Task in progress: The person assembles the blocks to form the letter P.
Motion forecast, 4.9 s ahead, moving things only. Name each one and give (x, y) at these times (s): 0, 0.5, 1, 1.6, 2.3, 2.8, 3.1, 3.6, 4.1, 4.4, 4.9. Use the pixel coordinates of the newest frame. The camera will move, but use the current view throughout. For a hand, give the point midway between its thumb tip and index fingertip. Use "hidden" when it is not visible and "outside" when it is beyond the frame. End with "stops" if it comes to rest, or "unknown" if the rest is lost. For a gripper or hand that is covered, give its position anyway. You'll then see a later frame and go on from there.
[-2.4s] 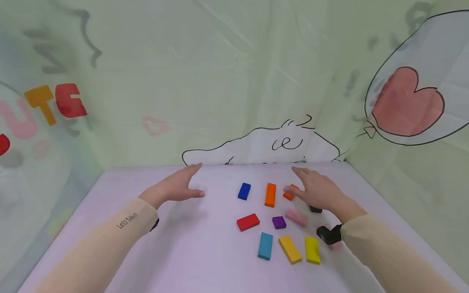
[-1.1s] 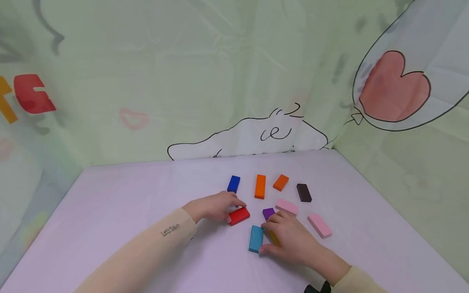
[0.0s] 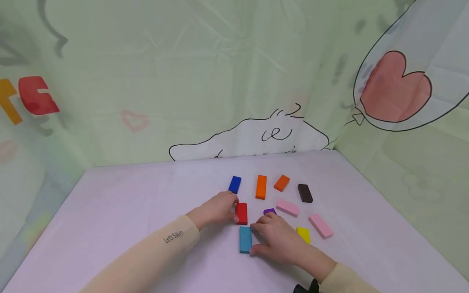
red block: (242, 213) (242, 213) (242, 213) (242, 212) (242, 212) (242, 212) (242, 212) (235, 216) (220, 220) (206, 225) (177, 234)
light blue block: (245, 239) (243, 236) (243, 236) (242, 234) (242, 234) (243, 234) (243, 235) (235, 238) (220, 244) (207, 249) (178, 260)
left hand: (249, 212) (249, 211) (248, 211) (249, 211) (251, 217) (251, 217) (251, 218) (244, 221) (228, 226) (216, 230) (188, 238)
right hand: (261, 241) (258, 238) (258, 237) (258, 235) (257, 220) (257, 220) (256, 220) (249, 224) (234, 228) (221, 231) (193, 240)

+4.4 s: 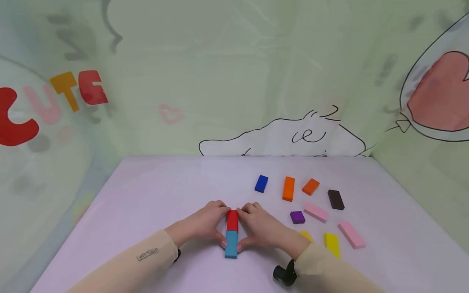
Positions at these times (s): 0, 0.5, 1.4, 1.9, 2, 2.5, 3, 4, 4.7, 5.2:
red block: (232, 221) (204, 226) (176, 238) (172, 241) stops
light blue block: (231, 244) (203, 251) (172, 265) (167, 269) stops
left hand: (241, 227) (214, 232) (186, 242) (182, 245) (181, 245) (179, 245) (178, 248) (181, 250) stops
right hand: (246, 229) (219, 234) (191, 245) (187, 248) (187, 249) (188, 246) (189, 234) (189, 234) (204, 229) (257, 197)

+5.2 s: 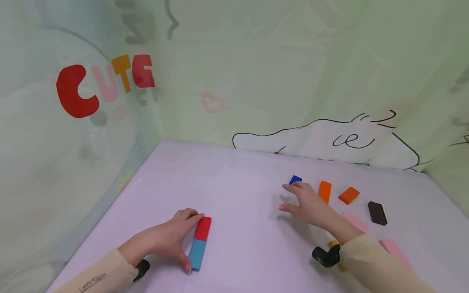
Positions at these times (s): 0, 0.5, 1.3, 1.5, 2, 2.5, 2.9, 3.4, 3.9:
long orange block: (325, 191) (324, 193) (324, 195) (321, 196) (304, 206) (274, 210) (244, 204) (224, 201) (213, 201)
right hand: (290, 198) (332, 193) (338, 197) (334, 199) (317, 209) (288, 212) (259, 205) (239, 201) (228, 201)

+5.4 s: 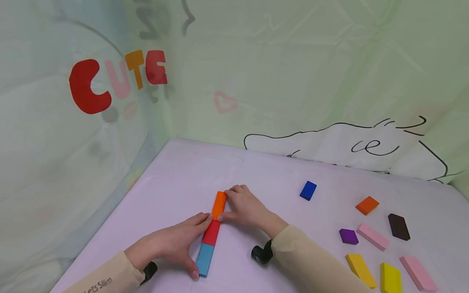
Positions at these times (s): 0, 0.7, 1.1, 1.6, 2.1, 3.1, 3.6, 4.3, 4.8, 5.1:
dark blue block: (308, 190) (308, 190) (308, 190) (308, 190) (308, 190) (308, 190) (309, 191) (295, 188) (272, 184) (262, 184)
left hand: (220, 245) (221, 241) (225, 222) (225, 217) stops
right hand: (232, 206) (232, 206) (231, 207) (231, 207) (230, 207) (301, 186) (323, 192) (309, 190) (286, 185) (276, 184)

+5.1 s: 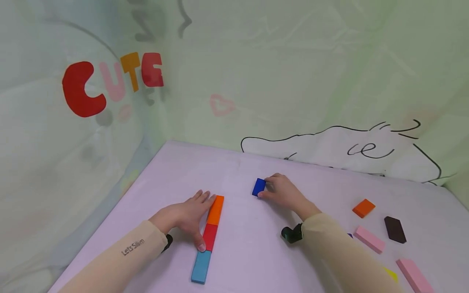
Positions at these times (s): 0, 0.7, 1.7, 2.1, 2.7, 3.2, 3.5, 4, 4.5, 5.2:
dark blue block: (259, 187) (236, 186) (220, 187) stops
right hand: (273, 188) (250, 187) (234, 185) (235, 186) (234, 187) (234, 188) (234, 189) (235, 189) (234, 188) (305, 183)

